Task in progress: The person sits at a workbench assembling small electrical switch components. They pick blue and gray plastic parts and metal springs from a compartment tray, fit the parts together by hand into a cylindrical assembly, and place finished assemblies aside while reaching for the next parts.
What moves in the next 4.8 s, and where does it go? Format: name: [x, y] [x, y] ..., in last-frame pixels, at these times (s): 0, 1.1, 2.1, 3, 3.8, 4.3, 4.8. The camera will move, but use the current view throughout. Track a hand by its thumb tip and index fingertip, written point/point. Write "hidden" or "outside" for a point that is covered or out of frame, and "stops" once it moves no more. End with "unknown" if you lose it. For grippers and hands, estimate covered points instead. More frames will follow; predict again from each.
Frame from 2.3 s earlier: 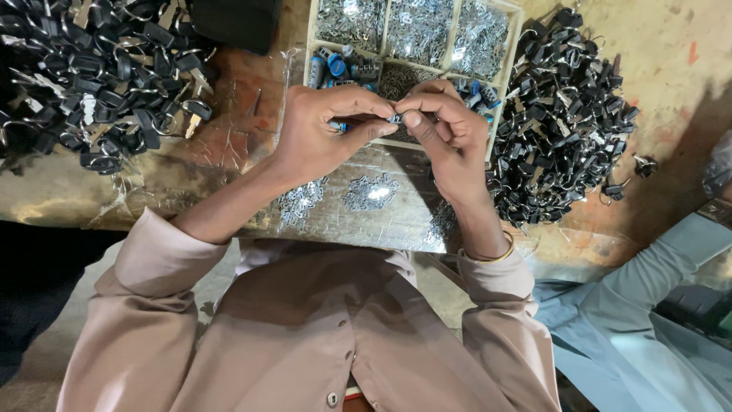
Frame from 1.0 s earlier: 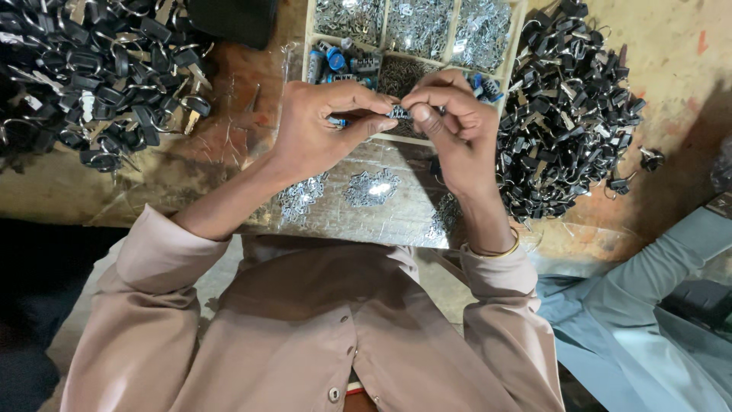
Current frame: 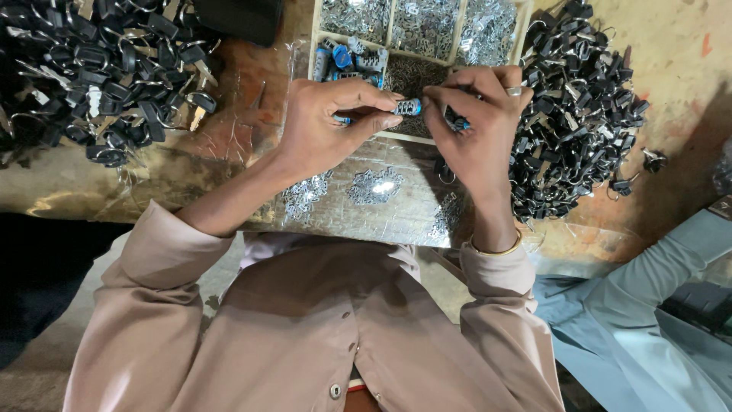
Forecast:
gray lock cylinder with blue cap: [407, 108] [400, 114] [369, 195] [336, 247] [358, 246] [364, 247] [364, 244]
left hand: [394, 116]/[392, 102] [393, 120]/[391, 105] [355, 202]/[347, 189] [329, 256]/[325, 241] [346, 256]/[347, 240] [357, 258]/[356, 245] [353, 256]/[352, 242]
right hand: [428, 103]/[430, 95] [415, 115]/[413, 101] [412, 222]/[423, 211] [374, 249]/[373, 238] [370, 255]/[376, 236] [374, 257]/[378, 247] [407, 258]/[412, 248]

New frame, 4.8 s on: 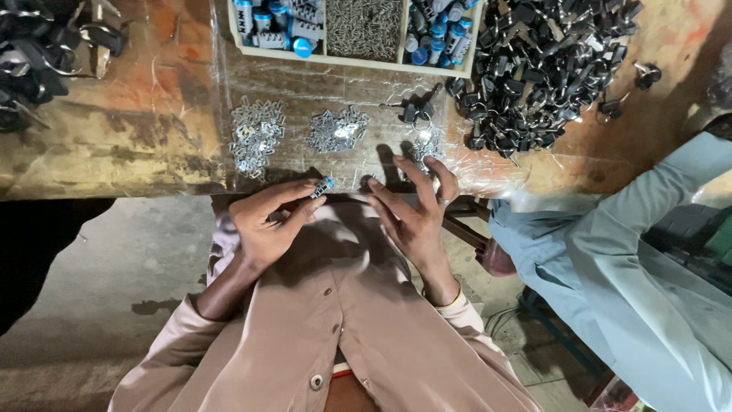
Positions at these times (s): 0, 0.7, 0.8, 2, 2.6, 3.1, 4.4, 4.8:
gray lock cylinder with blue cap: [323, 187] [313, 183] [311, 183] [264, 178] [312, 182] stops
left hand: [313, 201]/[308, 185] [307, 197]/[301, 183] [305, 198]/[300, 182] [262, 195]/[250, 182] [307, 196]/[300, 179] [306, 198]/[305, 185] [309, 196]/[301, 178] [304, 200]/[304, 187]
right hand: [373, 197]/[376, 184] [345, 201]/[344, 195] [331, 195]/[333, 187] [281, 188]/[283, 134] [336, 191]/[348, 181] [324, 193]/[338, 181] [333, 201]/[329, 192] [323, 201]/[334, 188]

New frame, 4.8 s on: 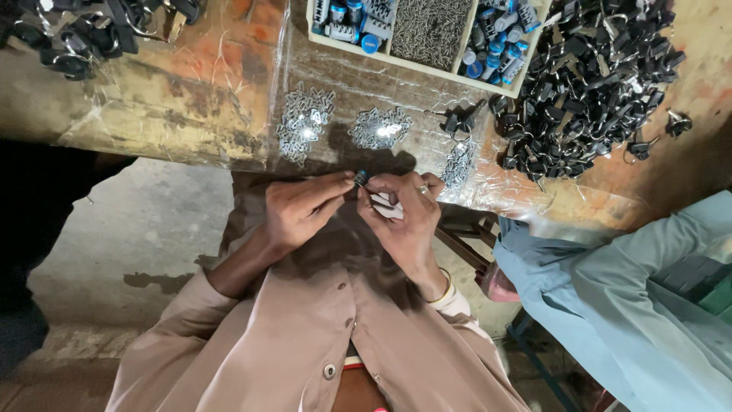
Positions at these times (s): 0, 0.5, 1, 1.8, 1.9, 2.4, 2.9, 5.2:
left hand: [342, 192]/[347, 179] [337, 189]/[333, 174] [344, 193]/[340, 177] [341, 191]/[343, 180] [344, 192]/[342, 180] [344, 189]/[339, 175] [343, 191]/[339, 177] [358, 190]/[351, 185]
right hand: [362, 195]/[376, 184] [372, 186]/[391, 163] [379, 198]/[383, 194] [356, 197]/[358, 185] [364, 194]/[362, 177] [376, 199]/[380, 190] [355, 190]/[368, 183] outside

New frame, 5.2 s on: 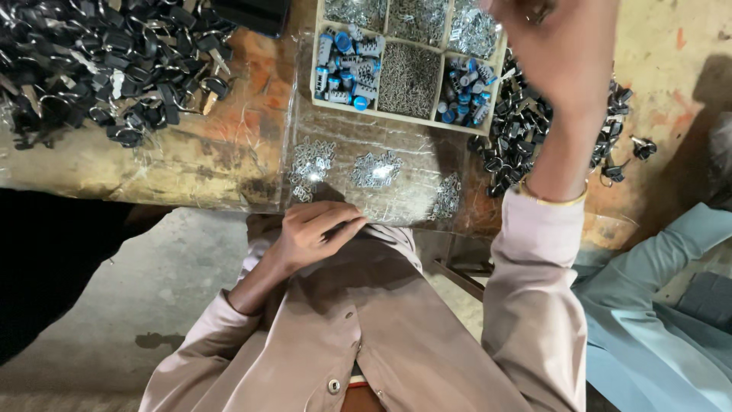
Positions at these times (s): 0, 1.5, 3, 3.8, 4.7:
bunch of black-headed keys on a ring: hidden [520, 151] [449, 140] stops
left hand: [361, 220]/[355, 214] [451, 95]/[452, 88] [397, 95]/[401, 71] [410, 101]/[408, 76] [409, 99]/[408, 78]
right hand: [503, 28]/[506, 11] [534, 146]/[541, 160] [434, 89]/[441, 84] [428, 87]/[434, 77] [425, 98]/[432, 88]

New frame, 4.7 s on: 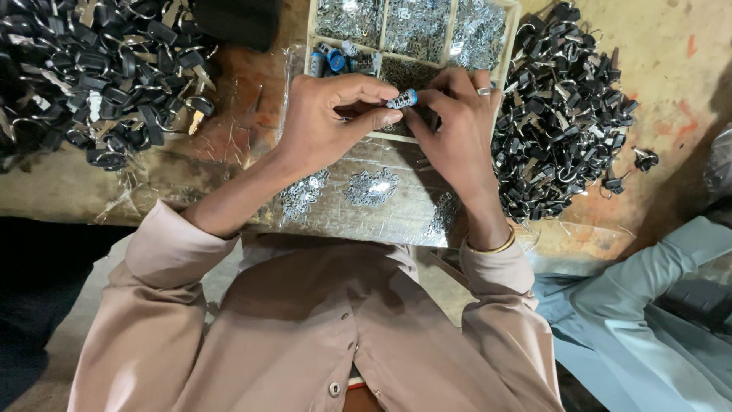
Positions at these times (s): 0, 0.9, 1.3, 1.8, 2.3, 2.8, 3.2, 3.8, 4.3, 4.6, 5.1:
gray lock cylinder with blue cap: hidden hidden hidden hidden [473, 116] [464, 121] [458, 126] hidden hidden hidden hidden
right hand: [412, 108]/[419, 98] [411, 103]/[413, 92] [405, 106]/[406, 96] [403, 113]/[402, 99] [428, 92]/[430, 82] [413, 110]/[415, 96] [424, 106]/[431, 99] [408, 110]/[407, 100] stops

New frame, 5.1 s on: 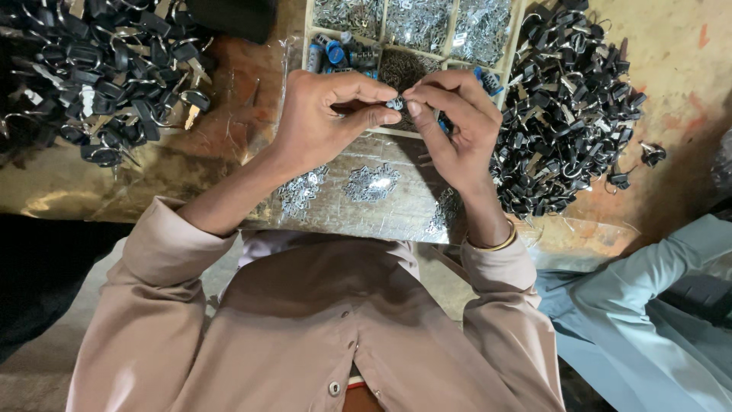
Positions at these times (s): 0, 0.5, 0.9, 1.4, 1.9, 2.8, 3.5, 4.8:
gray lock cylinder with blue cap: [395, 104] [391, 102] [339, 112] [337, 114] [341, 113] [339, 112] [338, 112] hidden
bunch of black-headed keys on a ring: [427, 159] [427, 159] [427, 159] [427, 159] [427, 159] [427, 159] [427, 159] [442, 163]
left hand: [393, 112]/[391, 92] [393, 111]/[390, 91] [388, 107]/[392, 84] [388, 107]/[389, 85] [387, 106]/[390, 89] [388, 104]/[388, 89] [389, 104]/[390, 89] [375, 110]/[370, 96]
right hand: [410, 104]/[410, 92] [406, 107]/[405, 92] [420, 101]/[415, 85] [413, 102]/[413, 89] [417, 108]/[409, 89] [420, 87]/[426, 80] [412, 97]/[414, 83] [438, 178]/[442, 160]

